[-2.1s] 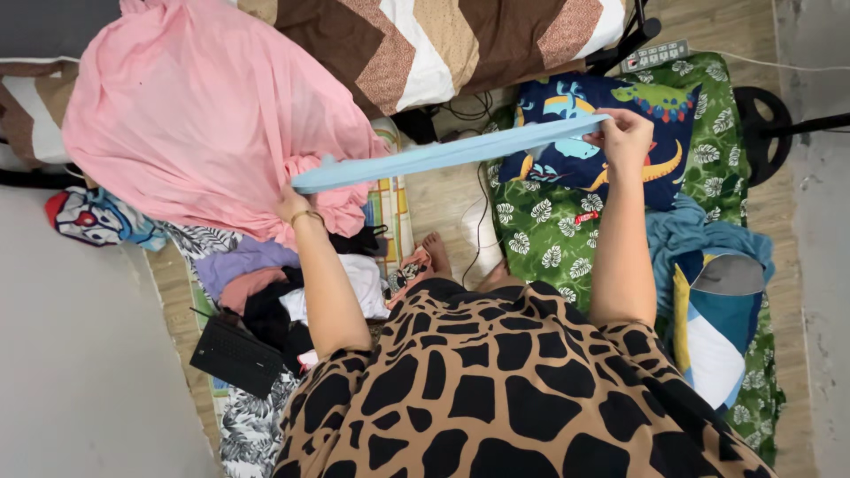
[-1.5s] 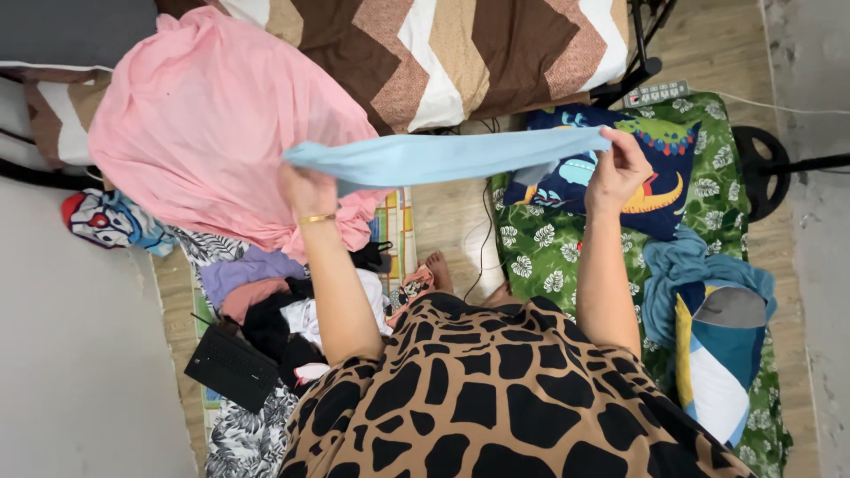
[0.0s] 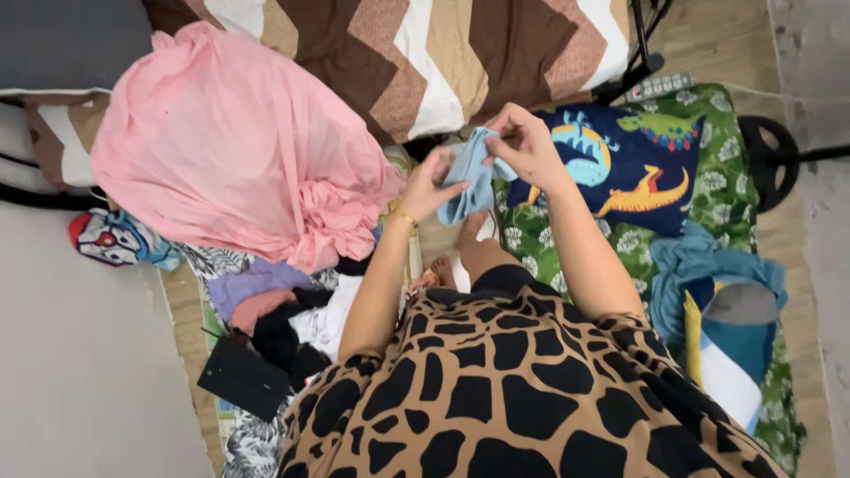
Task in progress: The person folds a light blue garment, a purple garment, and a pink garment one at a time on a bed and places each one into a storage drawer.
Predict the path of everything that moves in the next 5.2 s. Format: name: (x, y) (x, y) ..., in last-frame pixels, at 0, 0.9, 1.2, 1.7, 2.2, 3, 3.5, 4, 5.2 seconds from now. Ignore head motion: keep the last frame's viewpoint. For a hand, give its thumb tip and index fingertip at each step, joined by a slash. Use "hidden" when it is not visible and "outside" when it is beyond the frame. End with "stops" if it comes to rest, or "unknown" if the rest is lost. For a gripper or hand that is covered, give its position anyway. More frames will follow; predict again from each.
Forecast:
light blue garment: (469, 175) (497, 37) (485, 42) outside outside (446, 40) (440, 37) (430, 35) (458, 24)
left hand: (467, 185)/(459, 157) (457, 91)/(460, 91) (410, 83)/(408, 77) outside (397, 62)/(397, 50) (438, 21)/(434, 8) (434, 28)/(426, 21) (423, 11)/(425, 9) (419, 64)/(415, 57)
right hand: (485, 145)/(493, 141) outside outside outside (491, 16)/(485, 12) (494, 35)/(494, 31) (452, 25)/outside (425, 17)/(428, 31) (476, 76)/(470, 75)

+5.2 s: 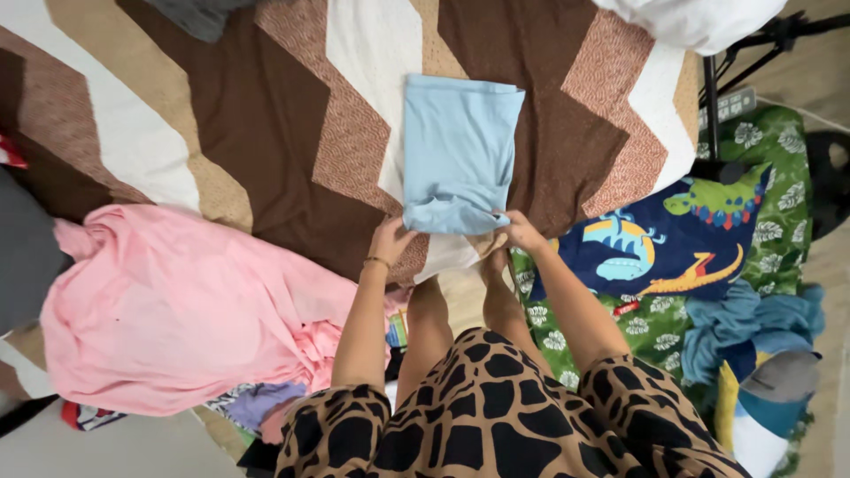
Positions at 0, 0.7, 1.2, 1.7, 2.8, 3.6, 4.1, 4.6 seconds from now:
light blue garment: (460, 155) (462, 153) (463, 145) (495, 241) outside outside outside outside
left hand: (417, 231)/(410, 216) (414, 198)/(408, 202) (426, 197)/(424, 191) (465, 231)/(446, 211) outside outside outside outside
right hand: (493, 228)/(483, 217) (497, 174)/(513, 161) (444, 202)/(448, 163) (545, 254)/(520, 234) outside outside outside outside

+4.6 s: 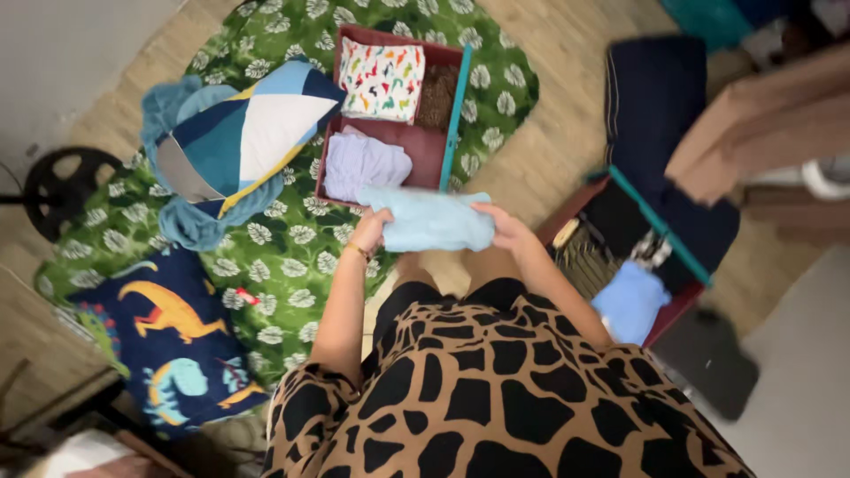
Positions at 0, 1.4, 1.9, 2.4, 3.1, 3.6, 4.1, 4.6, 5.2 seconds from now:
light blue garment: (432, 220) (424, 81) (432, 76) (391, 69) (384, 81) (384, 81) (367, 72) (369, 73) (375, 74)
left hand: (390, 216)/(395, 211) (420, 115)/(397, 114) (439, 106)/(421, 115) (409, 102)/(385, 110) (404, 108)/(394, 117) (385, 101)/(382, 111) (385, 96)/(377, 111) (392, 104)/(379, 119) (419, 97)/(408, 105)
right hand: (474, 205)/(459, 207) (444, 49)/(422, 40) (435, 46)/(424, 45) (404, 33)/(395, 30) (403, 52)/(396, 47) (387, 61)/(387, 57) (378, 56)/(361, 30) (386, 58)/(365, 50) (416, 60)/(405, 61)

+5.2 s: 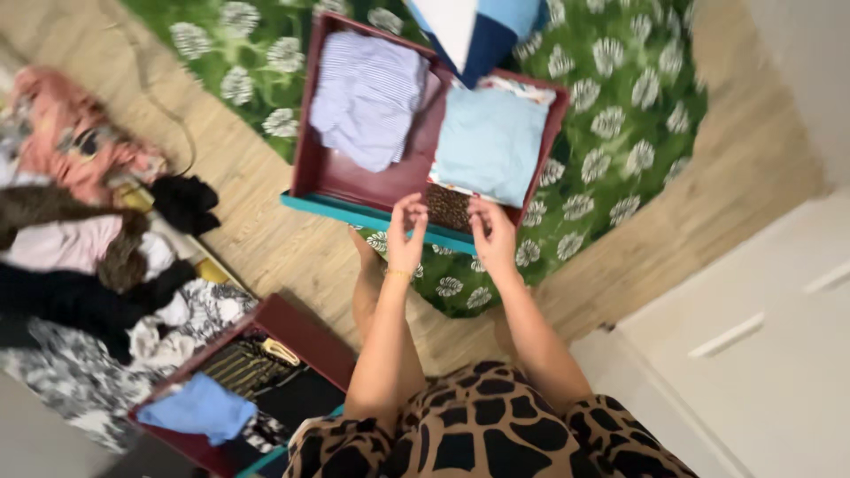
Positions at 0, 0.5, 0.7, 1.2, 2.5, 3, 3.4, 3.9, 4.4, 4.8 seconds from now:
left hand: (425, 216)/(418, 197) (214, 336)/(197, 318) (65, 388)/(38, 375) outside outside outside outside outside outside outside
right hand: (476, 218)/(476, 202) (190, 299)/(181, 290) outside outside outside outside outside outside outside outside

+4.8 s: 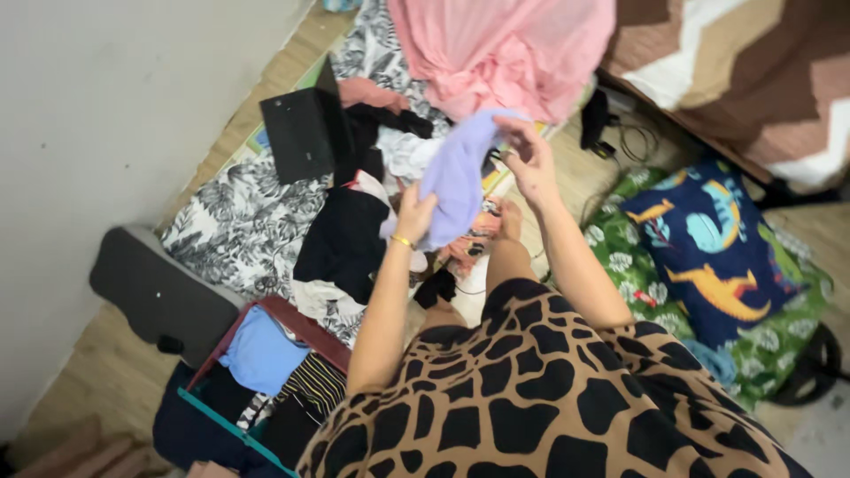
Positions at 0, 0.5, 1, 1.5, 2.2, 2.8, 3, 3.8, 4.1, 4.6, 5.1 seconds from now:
purple garment: (454, 179) (560, 189) (651, 175) (674, 186) (780, 103) (731, 26) (707, 12) outside (708, 42) (708, 72) (693, 91)
left hand: (435, 195)/(434, 181) (565, 172)/(580, 149) (651, 147)/(640, 140) (706, 151)/(710, 157) (800, 131)/(808, 48) outside outside outside (747, 30)/outside (730, 26)/(754, 19) (749, 38)/(775, 28)
right hand: (504, 155)/(497, 124) (640, 178)/(637, 149) (761, 185)/(762, 170) (744, 183)/(737, 185) outside (760, 77)/(736, 91) (700, 84)/(666, 91) outside outside (793, 50)/(832, 16) (739, 16)/(731, 12)

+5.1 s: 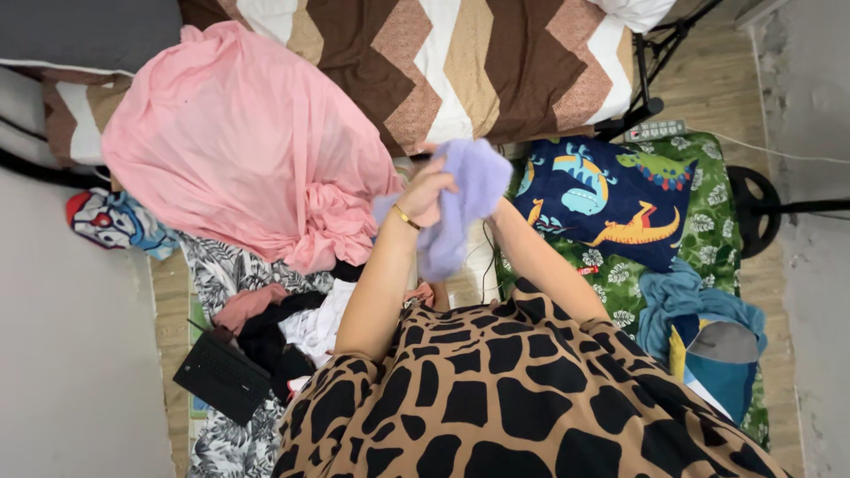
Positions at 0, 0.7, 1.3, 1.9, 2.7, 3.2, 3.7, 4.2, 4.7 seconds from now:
purple garment: (460, 199) (453, 171) (479, 182) (446, 220) (416, 230) (450, 182) (449, 217) (454, 221) (439, 209)
left hand: (453, 184)/(464, 160) (444, 195)/(407, 176) (403, 194)/(407, 193) (442, 186)/(457, 187) (378, 164)/(394, 165) (434, 194)/(401, 169) (406, 198)/(418, 187) (441, 194)/(464, 179) (394, 150)/(416, 139)
right hand: (434, 165)/(426, 160) (487, 140)/(484, 141) (572, 152)/(577, 146) (447, 190)/(431, 191) (413, 207)/(409, 195) (481, 171)/(485, 160) (529, 155)/(540, 137) (438, 184)/(422, 180) (449, 179)/(434, 179)

